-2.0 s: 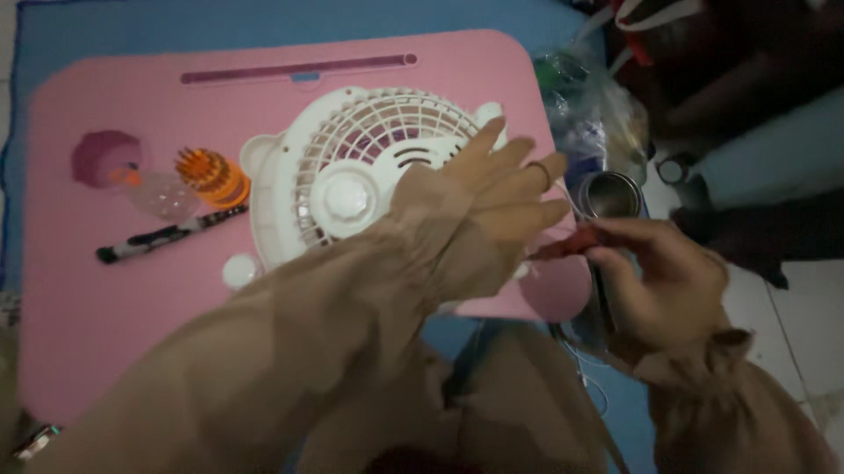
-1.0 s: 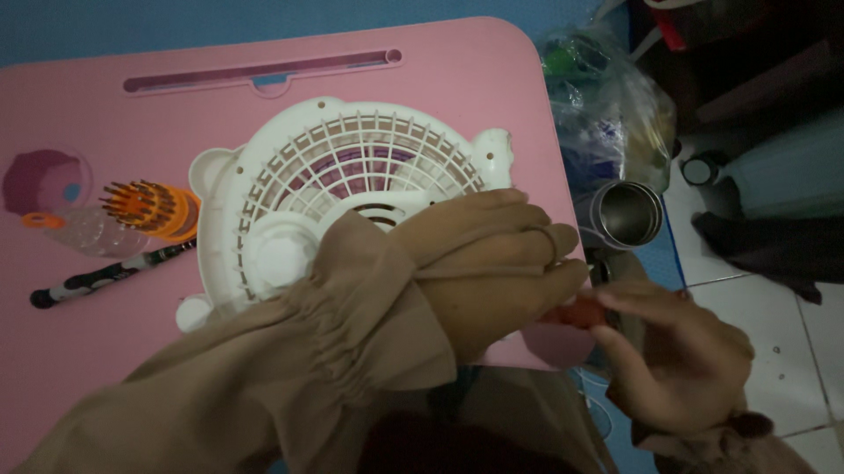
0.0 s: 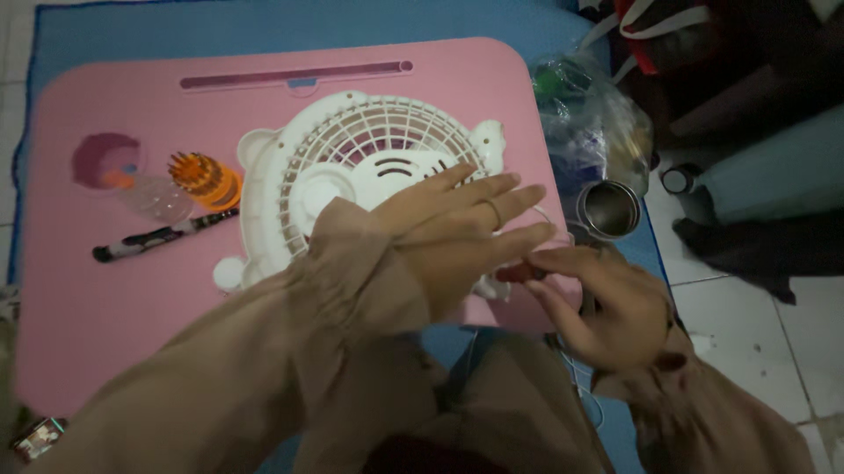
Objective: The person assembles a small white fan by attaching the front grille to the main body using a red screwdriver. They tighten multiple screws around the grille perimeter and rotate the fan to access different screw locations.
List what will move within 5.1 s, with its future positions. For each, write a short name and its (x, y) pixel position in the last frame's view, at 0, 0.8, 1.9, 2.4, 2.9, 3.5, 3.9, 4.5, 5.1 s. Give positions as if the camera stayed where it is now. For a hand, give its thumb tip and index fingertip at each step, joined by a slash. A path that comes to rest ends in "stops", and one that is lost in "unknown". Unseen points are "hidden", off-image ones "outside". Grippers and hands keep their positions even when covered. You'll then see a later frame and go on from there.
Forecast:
red screwdriver: (520, 273) (498, 267) (496, 267) (491, 256) (509, 270) (534, 263) (541, 272) (520, 264) (523, 272)
small white fan: (376, 204) (359, 229) (361, 237) (350, 244) (358, 236) (359, 231) (358, 216) stops
left hand: (457, 305)/(547, 229) (475, 275)/(517, 211) (448, 281)/(508, 219) (477, 321)/(486, 272) (465, 326)/(520, 298) (473, 304)/(547, 286) (481, 316)/(501, 277) (500, 295)/(472, 275) (485, 312)/(525, 286)
right hand: (535, 285)/(541, 255) (495, 272)/(517, 270) (524, 268)/(488, 268) (498, 274)/(486, 259) (508, 268)/(515, 255) (514, 254)/(525, 246) (508, 282)/(530, 239) (498, 264)/(508, 247) (500, 272)/(505, 228)

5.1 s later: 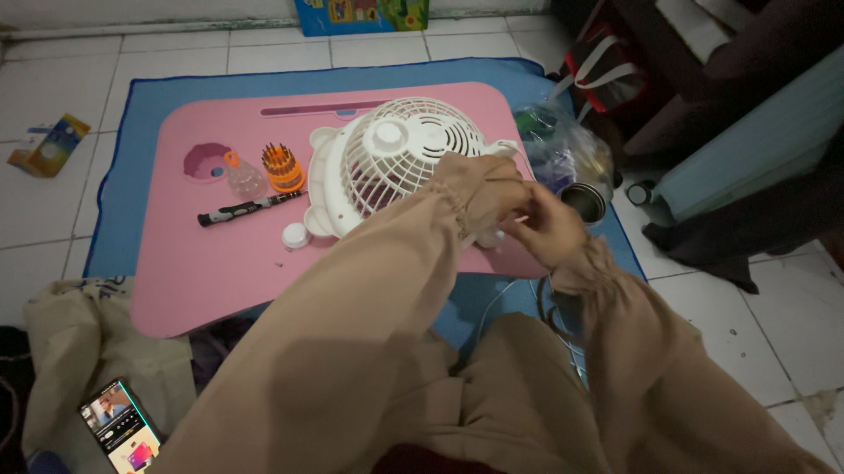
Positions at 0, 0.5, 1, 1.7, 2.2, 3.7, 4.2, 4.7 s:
left hand: (496, 241)/(524, 214) (489, 238)/(503, 214) (531, 190)/(537, 192) (498, 231)/(527, 208) (521, 219)/(537, 200) (500, 231)/(523, 206) (496, 230)/(516, 206) (532, 181)/(546, 160)

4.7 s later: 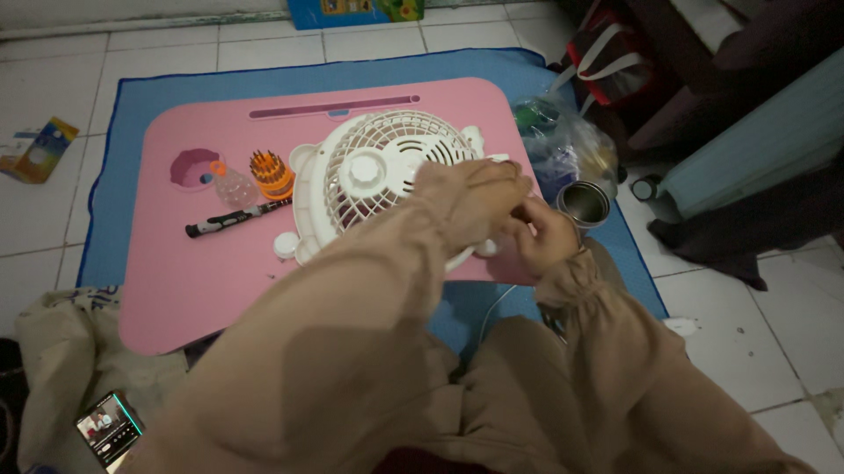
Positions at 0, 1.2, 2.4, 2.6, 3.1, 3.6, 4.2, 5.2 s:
red screwdriver: (522, 212) (526, 218) (525, 230) (527, 232) (528, 220) (525, 225) (519, 221) (512, 223)
small white fan: (389, 187) (387, 193) (395, 194) (398, 195) (394, 190) (393, 191) (386, 196) (384, 216)
left hand: (531, 195)/(546, 173) (480, 230)/(518, 218) (502, 241)/(532, 225) (505, 240)/(551, 219) (488, 243)/(514, 236) (491, 248)/(526, 224) (484, 249)/(518, 219) (454, 202)/(449, 162)
right hand: (511, 224)/(505, 209) (512, 238)/(522, 209) (506, 235)/(520, 225) (510, 231)/(513, 217) (502, 225)/(523, 214) (509, 232)/(507, 212) (499, 230)/(507, 216) (527, 220)/(518, 202)

